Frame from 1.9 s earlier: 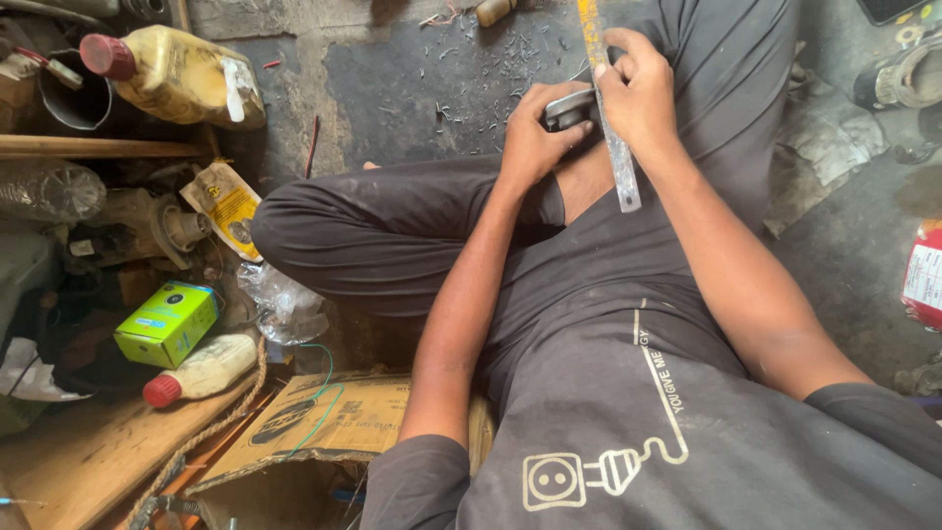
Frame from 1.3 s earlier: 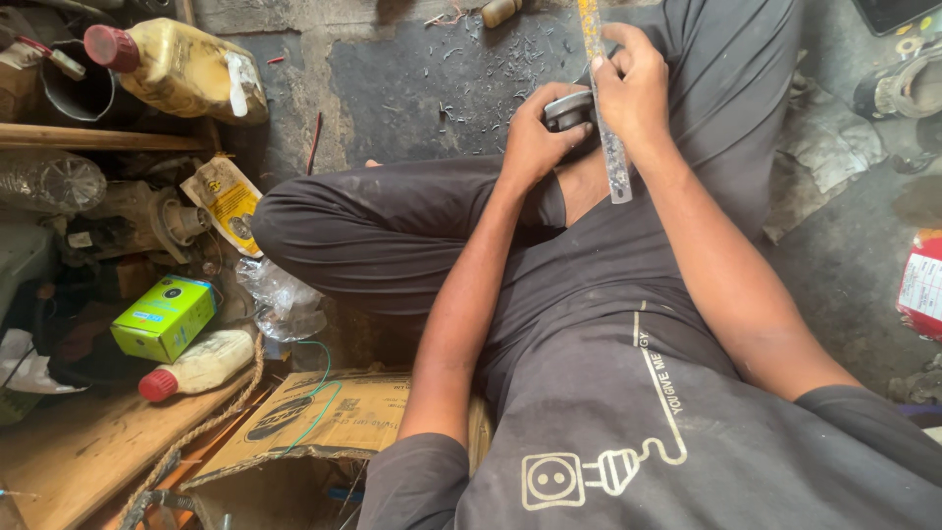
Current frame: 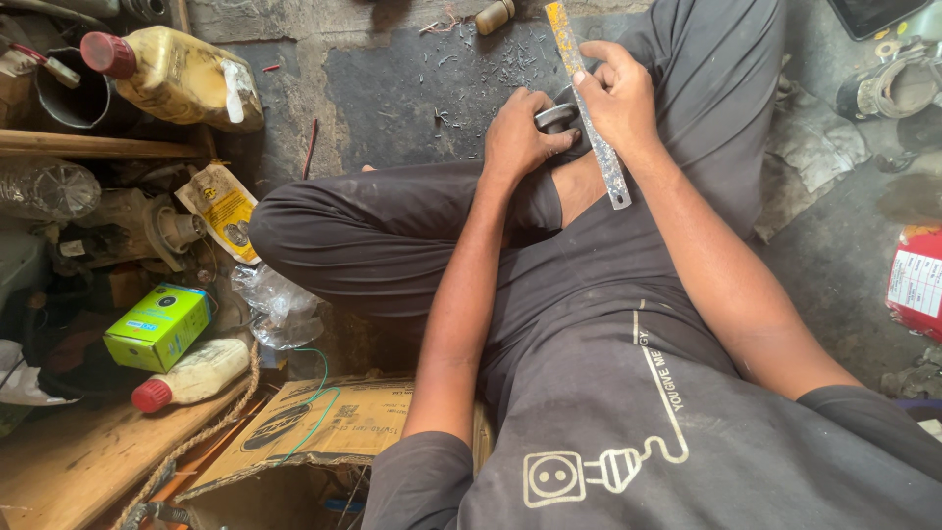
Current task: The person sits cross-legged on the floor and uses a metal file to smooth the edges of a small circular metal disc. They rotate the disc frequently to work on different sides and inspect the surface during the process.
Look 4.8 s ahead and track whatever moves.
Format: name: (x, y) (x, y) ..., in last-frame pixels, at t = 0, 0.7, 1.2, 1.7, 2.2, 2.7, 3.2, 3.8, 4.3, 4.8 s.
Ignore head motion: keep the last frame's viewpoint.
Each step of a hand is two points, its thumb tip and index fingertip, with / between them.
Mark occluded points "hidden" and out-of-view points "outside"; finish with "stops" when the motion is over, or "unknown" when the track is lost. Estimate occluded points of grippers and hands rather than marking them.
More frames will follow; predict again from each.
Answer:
round metal disc part: (556, 116) (557, 122) (559, 121) (562, 122) (560, 112) (564, 120) (564, 119) (564, 125) (573, 126) (576, 131)
flat metal file blade with yellow tip: (587, 106) (585, 107) (586, 108) (609, 115) (598, 161) (601, 167) (606, 154) (598, 157) (605, 128) (604, 130)
left hand: (574, 140)/(548, 121) (567, 151)/(554, 120) (566, 150)/(552, 118) (571, 144)/(550, 115) (584, 128)/(577, 86) (591, 136)/(573, 94) (576, 139)/(559, 106) (580, 144)/(557, 113) (578, 149)/(559, 112) (582, 155)/(565, 119)
right hand: (581, 76)/(585, 52) (577, 78)/(581, 54) (577, 78)/(583, 55) (595, 81)/(591, 62) (593, 128)/(593, 95) (596, 136)/(594, 100) (601, 116)/(598, 90) (594, 122)/(593, 96) (597, 88)/(600, 65) (599, 86)/(601, 61)

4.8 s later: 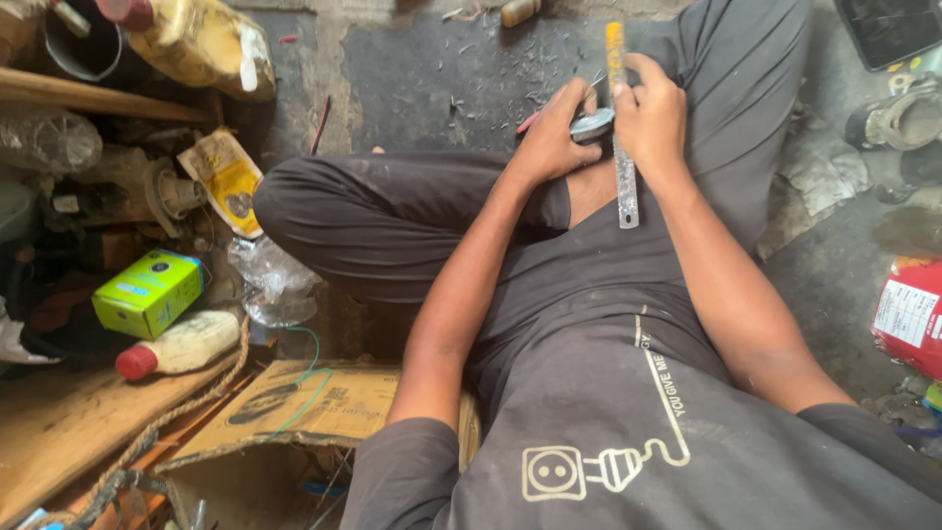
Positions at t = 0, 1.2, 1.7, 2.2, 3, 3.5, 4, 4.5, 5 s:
round metal disc part: (592, 125) (588, 120) (592, 124) (578, 104) (578, 109) (578, 110) (578, 101) (574, 106) (572, 108)
flat metal file blade with yellow tip: (621, 125) (618, 102) (626, 129) (617, 151) (613, 155) (620, 125) (623, 127) (608, 138) (608, 151)
left hand: (595, 150)/(582, 111) (597, 141)/(580, 105) (601, 148)/(583, 109) (604, 116)/(576, 88) (602, 118)/(597, 86) (593, 116)/(589, 92) (604, 105)/(602, 78) (593, 109)/(574, 85) (592, 110)/(571, 92)
right hand: (620, 80)/(624, 55) (622, 60)/(630, 31) (624, 89)/(630, 55) (617, 122)/(621, 88) (613, 128)/(616, 94) (618, 92)/(619, 66) (625, 97)/(630, 66) (606, 106)/(605, 72) (604, 120)/(601, 89)

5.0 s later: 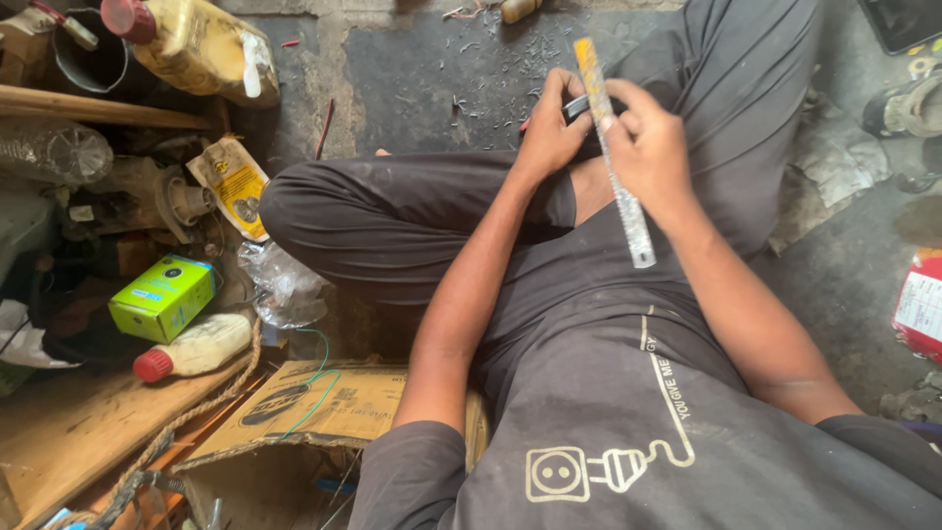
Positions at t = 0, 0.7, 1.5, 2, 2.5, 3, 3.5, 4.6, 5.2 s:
flat metal file blade with yellow tip: (614, 153) (614, 134) (618, 116) (610, 118) (604, 122) (603, 128) (613, 139) (609, 138) (603, 129)
right hand: (610, 122)/(606, 91) (605, 98)/(602, 74) (615, 71)/(619, 44) (606, 79)/(611, 49) (602, 84)/(605, 50) (599, 94)/(605, 59) (607, 105)/(609, 74) (603, 104)/(607, 70) (602, 97)/(607, 59)

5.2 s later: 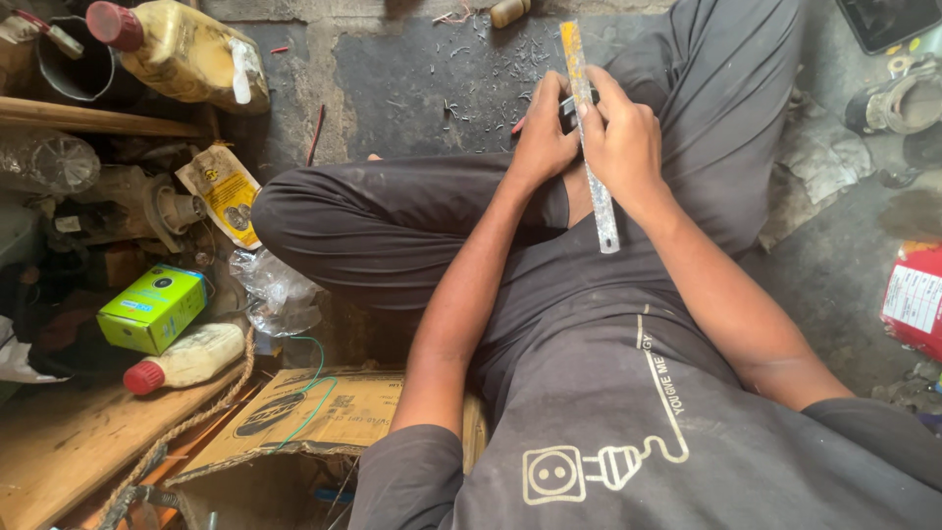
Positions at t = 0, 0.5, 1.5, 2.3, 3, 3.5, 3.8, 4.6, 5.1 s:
round metal disc part: (568, 110) (564, 119) (570, 107) (561, 113) (576, 118) (569, 116) (565, 108) (547, 91) (544, 89)
flat metal file blade with yellow tip: (589, 137) (606, 104) (602, 117) (584, 129) (602, 122) (595, 128) (613, 110) (613, 123) (613, 123)
left hand: (587, 116)/(569, 93) (577, 136)/(570, 101) (591, 119)/(584, 77) (581, 127)/(581, 89) (591, 130)/(589, 87) (587, 127)/(585, 91) (590, 117)/(572, 87) (562, 85)/(558, 64) (557, 79)/(551, 62)
right hand: (586, 106)/(590, 69) (603, 77)/(619, 37) (613, 99)/(612, 43) (588, 108)/(589, 66) (604, 95)/(609, 54) (597, 104)/(599, 67) (614, 87)/(616, 54) (824, 8)/outside (830, 8)/outside

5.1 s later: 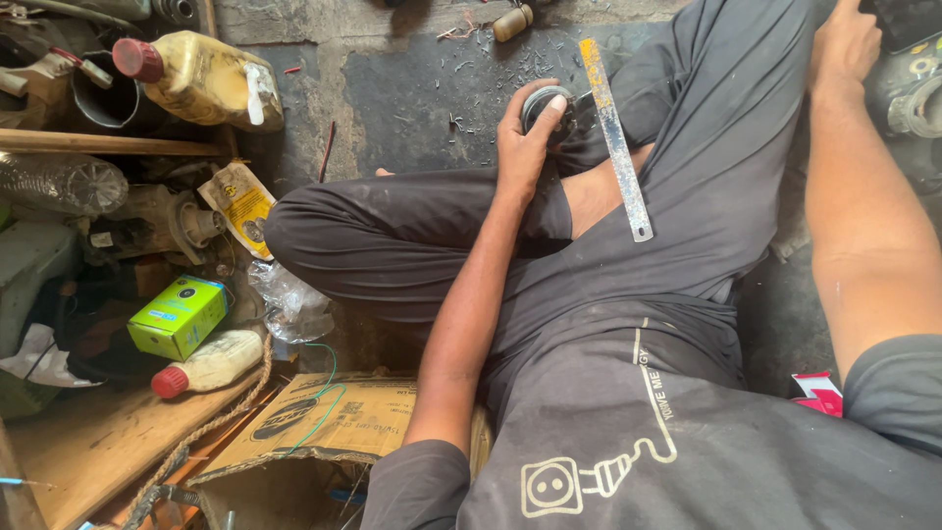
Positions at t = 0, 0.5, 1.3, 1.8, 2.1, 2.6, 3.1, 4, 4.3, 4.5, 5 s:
round metal disc part: (548, 112) (541, 121) (532, 108) (579, 139) (543, 116) (542, 117) (540, 120) (559, 123) (583, 140) (575, 127) (580, 126)
flat metal file blade with yellow tip: (615, 140) (615, 140) (606, 134) (604, 123) (584, 131) (570, 116) (559, 115) (602, 92) (615, 81) (611, 92) (611, 83)
left hand: (559, 102)/(554, 85) (532, 91)/(542, 108) (548, 109)/(521, 101) (600, 149)/(575, 123) (568, 123)/(540, 104) (571, 125)/(542, 106) (566, 131)/(539, 108) (579, 134)/(553, 111) (593, 155)/(582, 128) (587, 143)/(571, 117) (592, 142)/(574, 116)
right hand: (847, 15)/(849, 5) (844, 43)/outside (601, 172)/(616, 113) (600, 128)/(603, 87) (594, 156)/(593, 113) (583, 147)/(588, 100) (577, 142)/(577, 100) (609, 115)/(609, 75) (609, 86)/(618, 53) (617, 108)/(619, 74) (613, 89)/(614, 63)

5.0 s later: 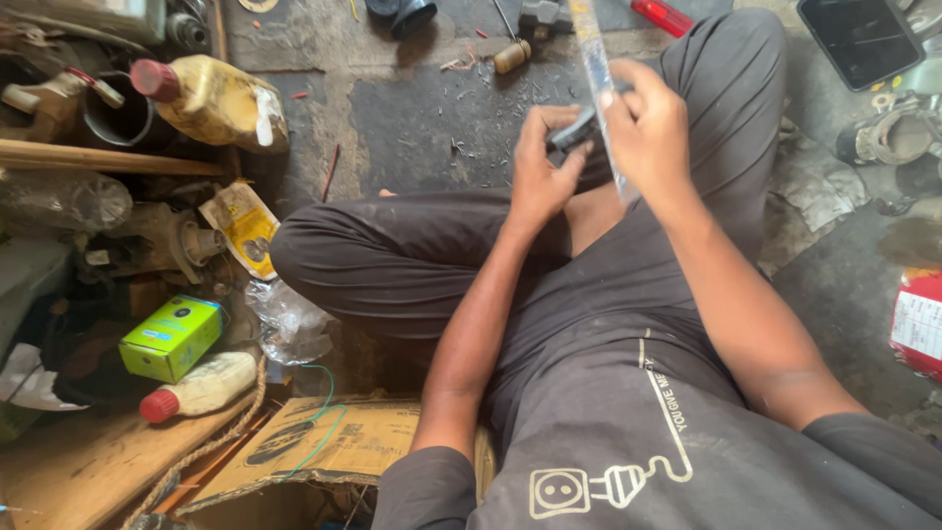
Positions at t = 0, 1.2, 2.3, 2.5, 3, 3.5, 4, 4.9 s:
round metal disc part: (574, 131) (547, 126) (565, 126) (582, 137) (593, 145) (580, 133) (569, 145) (560, 167)
flat metal file blade with yellow tip: (602, 91) (567, 107) (590, 90) (610, 72) (614, 75) (608, 86) (575, 112) (590, 138)
left hand: (585, 146)/(569, 122) (568, 134)/(554, 109) (587, 140)/(572, 111) (596, 153)/(583, 125) (602, 165)/(595, 136) (585, 161)/(578, 138) (579, 151)/(562, 139) (529, 153)/(538, 159)
right hand: (604, 96)/(605, 72) (588, 131)/(590, 106) (602, 108)/(605, 75) (614, 74)/(615, 46) (620, 75)/(620, 51) (616, 89)/(621, 64) (591, 140)/(590, 101) (600, 164)/(594, 123)

